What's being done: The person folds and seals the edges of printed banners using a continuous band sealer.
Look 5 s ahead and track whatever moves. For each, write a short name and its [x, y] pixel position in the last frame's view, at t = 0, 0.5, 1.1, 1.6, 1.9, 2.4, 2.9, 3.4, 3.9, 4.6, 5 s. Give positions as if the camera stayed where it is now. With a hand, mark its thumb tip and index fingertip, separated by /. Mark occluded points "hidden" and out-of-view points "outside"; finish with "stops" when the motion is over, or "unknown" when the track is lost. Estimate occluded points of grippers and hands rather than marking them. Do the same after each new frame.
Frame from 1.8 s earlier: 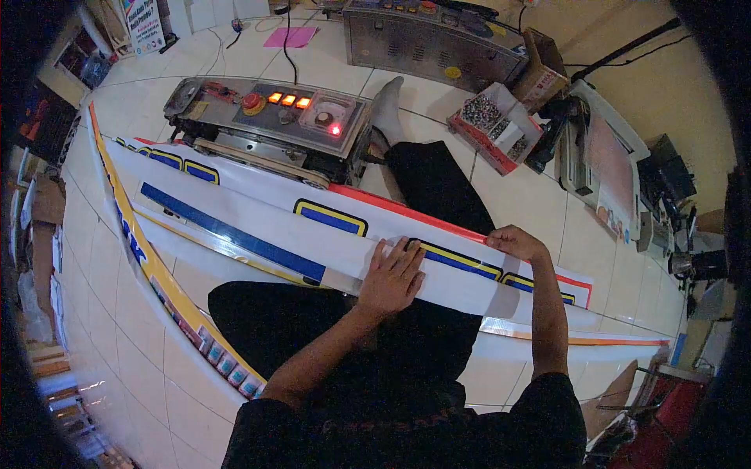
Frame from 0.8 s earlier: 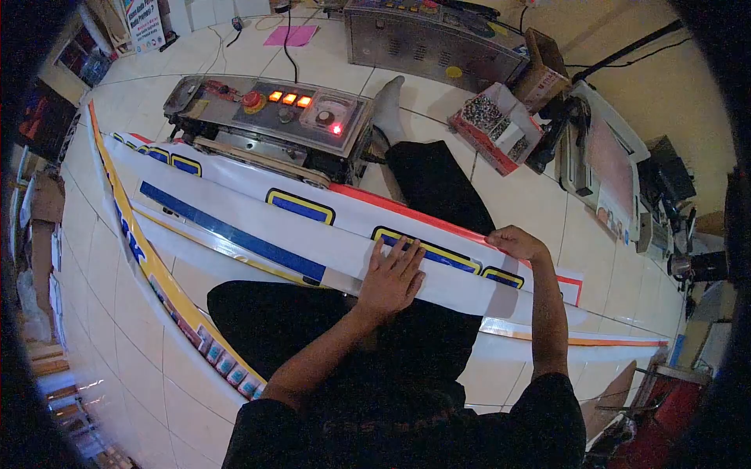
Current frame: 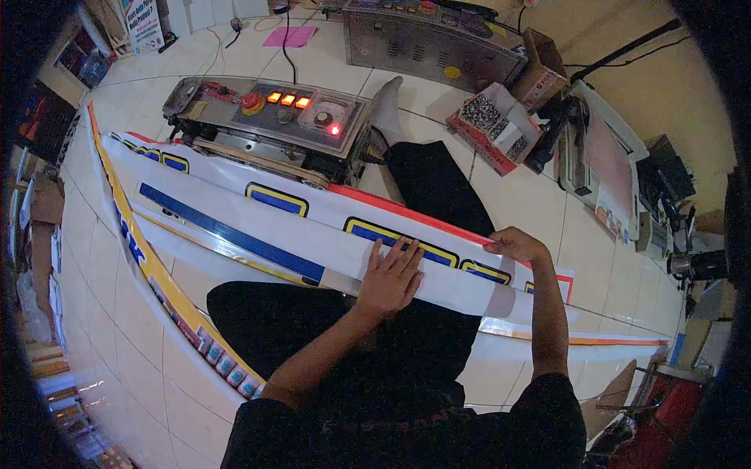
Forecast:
white banner with red border and blue letters: [323, 232] [318, 231] [309, 229] [314, 229] [310, 228] [302, 226] [298, 225] [292, 224] [290, 220] [282, 219] [276, 219]
left hand: [420, 276]/[420, 251] [419, 276]/[418, 250] [418, 275]/[418, 248] [420, 276]/[420, 251] [432, 283]/[436, 256] [463, 312]/[471, 284] [454, 305]/[459, 278] [434, 268]/[429, 237] [451, 306]/[456, 278] [442, 300]/[446, 274] [440, 297]/[443, 272]
right hand: [486, 248]/[488, 253] [479, 241]/[479, 248] [483, 251]/[491, 249] [506, 255]/[507, 251] [501, 251]/[499, 250] [492, 247]/[495, 249] [497, 247]/[497, 244] [493, 245]/[492, 244] [494, 246]/[491, 244] [493, 244]/[490, 244] [503, 245]/[501, 245]

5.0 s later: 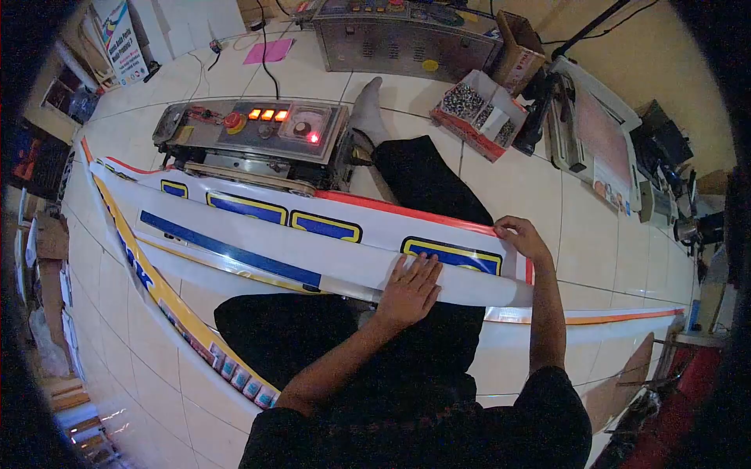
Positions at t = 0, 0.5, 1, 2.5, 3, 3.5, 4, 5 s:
white banner with red border and blue letters: [270, 230] [274, 227] [270, 227] [255, 227] [251, 227] [240, 226] [231, 223] [206, 227]
left hand: [438, 290]/[438, 265] [437, 288]/[437, 264] [431, 287]/[434, 261] [380, 289]/[385, 263] [366, 285]/[370, 257] [354, 282]/[356, 255] [373, 276]/[353, 248] [418, 319]/[416, 284]
right hand: [498, 231]/[496, 232] [528, 238]/[523, 232] [527, 237]/[525, 232] [496, 234]/[494, 235] [483, 227]/[483, 226] [472, 224]/[472, 224] [458, 223]/[458, 225] [434, 220]/[436, 224]

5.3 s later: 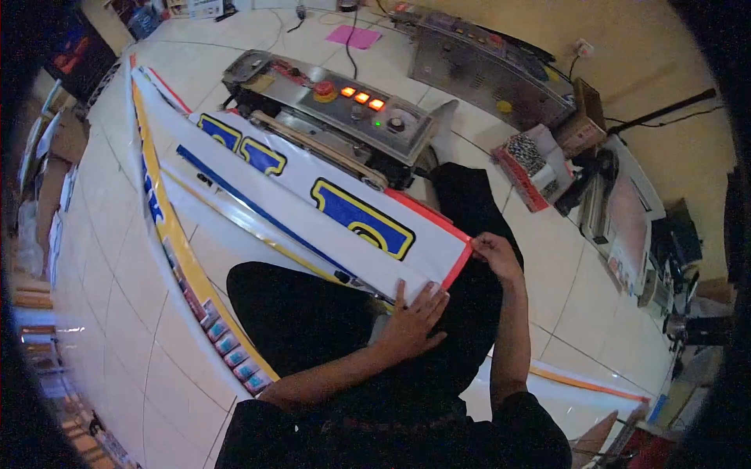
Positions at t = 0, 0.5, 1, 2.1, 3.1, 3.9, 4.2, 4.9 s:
white banner with red border and blue letters: [261, 176] [250, 173] [240, 169] [223, 155] [203, 142] [194, 134] [192, 134] [188, 132]
left hand: [444, 335]/[445, 297] [421, 335]/[428, 298] [413, 313]/[412, 281] [378, 282]/[377, 254] [346, 259]/[346, 234] [323, 242]/[324, 217] [316, 237]/[317, 213] [311, 233]/[311, 209]
right hand: [474, 241]/[474, 250] [460, 234]/[463, 242] [445, 223]/[448, 232] [414, 202]/[426, 211] [401, 142]/[405, 138] [351, 109]/[361, 102] stops

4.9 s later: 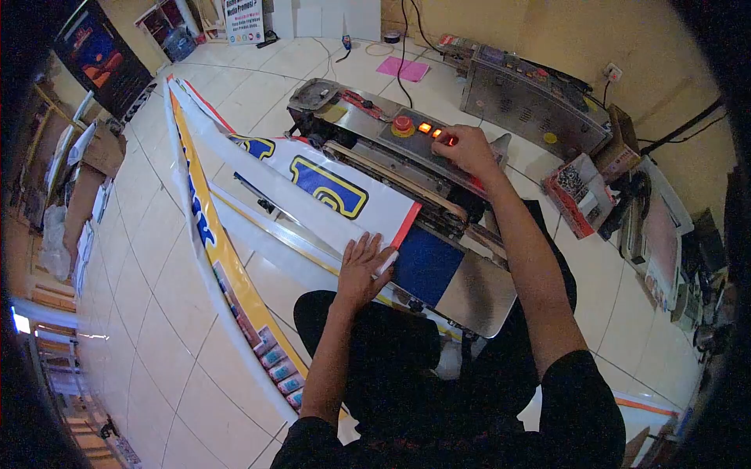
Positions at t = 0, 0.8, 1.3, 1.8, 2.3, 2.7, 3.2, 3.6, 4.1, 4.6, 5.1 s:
white banner with red border and blue letters: [253, 161] [246, 159] [242, 154] [237, 150] [232, 145] [228, 141] [224, 137] [222, 135] [218, 133] [216, 126] [215, 128]
left hand: [392, 270]/[391, 246] [375, 258]/[375, 237] [361, 252]/[365, 232] [351, 244]/[353, 224] [341, 239]/[344, 218] [333, 233]/[336, 213] [325, 226]/[327, 207] [317, 221]/[319, 203] [307, 215]/[310, 197] [299, 207]/[301, 191] [291, 203]/[294, 187]

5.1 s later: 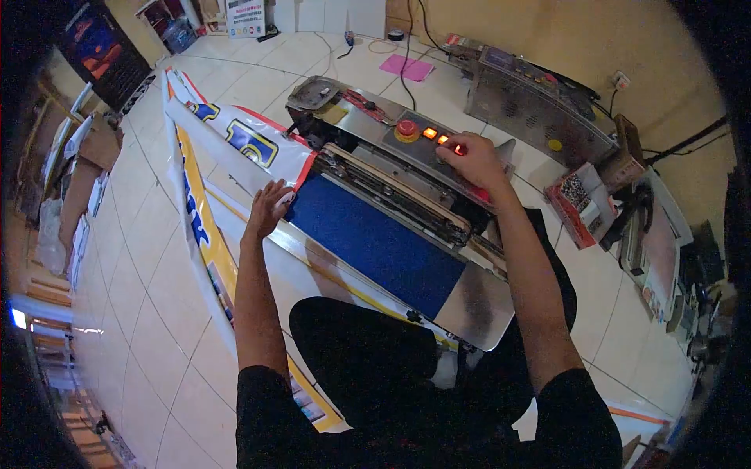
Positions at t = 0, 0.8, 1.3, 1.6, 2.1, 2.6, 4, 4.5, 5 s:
white banner with red border and blue letters: [211, 123] [190, 150] [227, 193] [227, 193] [227, 193] [260, 203] [151, 384] [183, 448] outside
left hand: [288, 206]/[291, 189] [218, 276]/[217, 266] [231, 376]/[225, 365] [222, 394]/[207, 382] [217, 392]/[206, 379] [224, 392]/[212, 377] [197, 443]/[174, 424] unknown
right hand: [440, 154]/[447, 149] [450, 141]/[455, 144] [427, 143]/[432, 135] [218, 217]/[214, 206] [151, 314]/[153, 305] [268, 336]/[279, 317] outside unknown

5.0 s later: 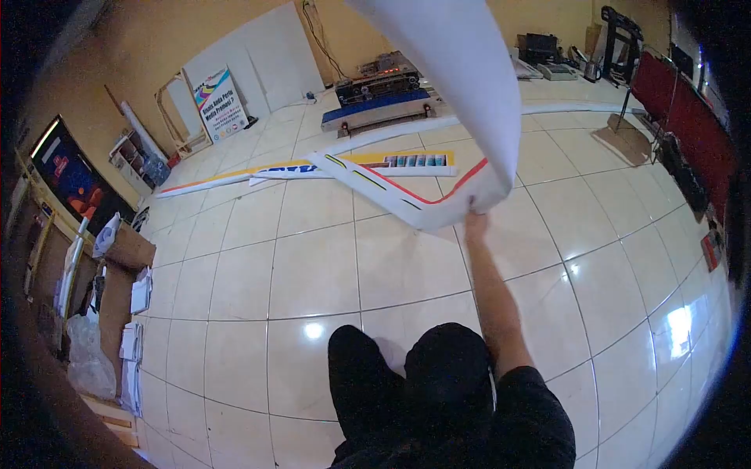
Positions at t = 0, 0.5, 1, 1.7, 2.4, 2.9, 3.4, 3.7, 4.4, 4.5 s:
white banner with red border and blue letters: [475, 193] hidden [647, 228] [459, 334] [420, 332] [424, 342] [510, 321] [520, 338] [519, 325] [515, 317]

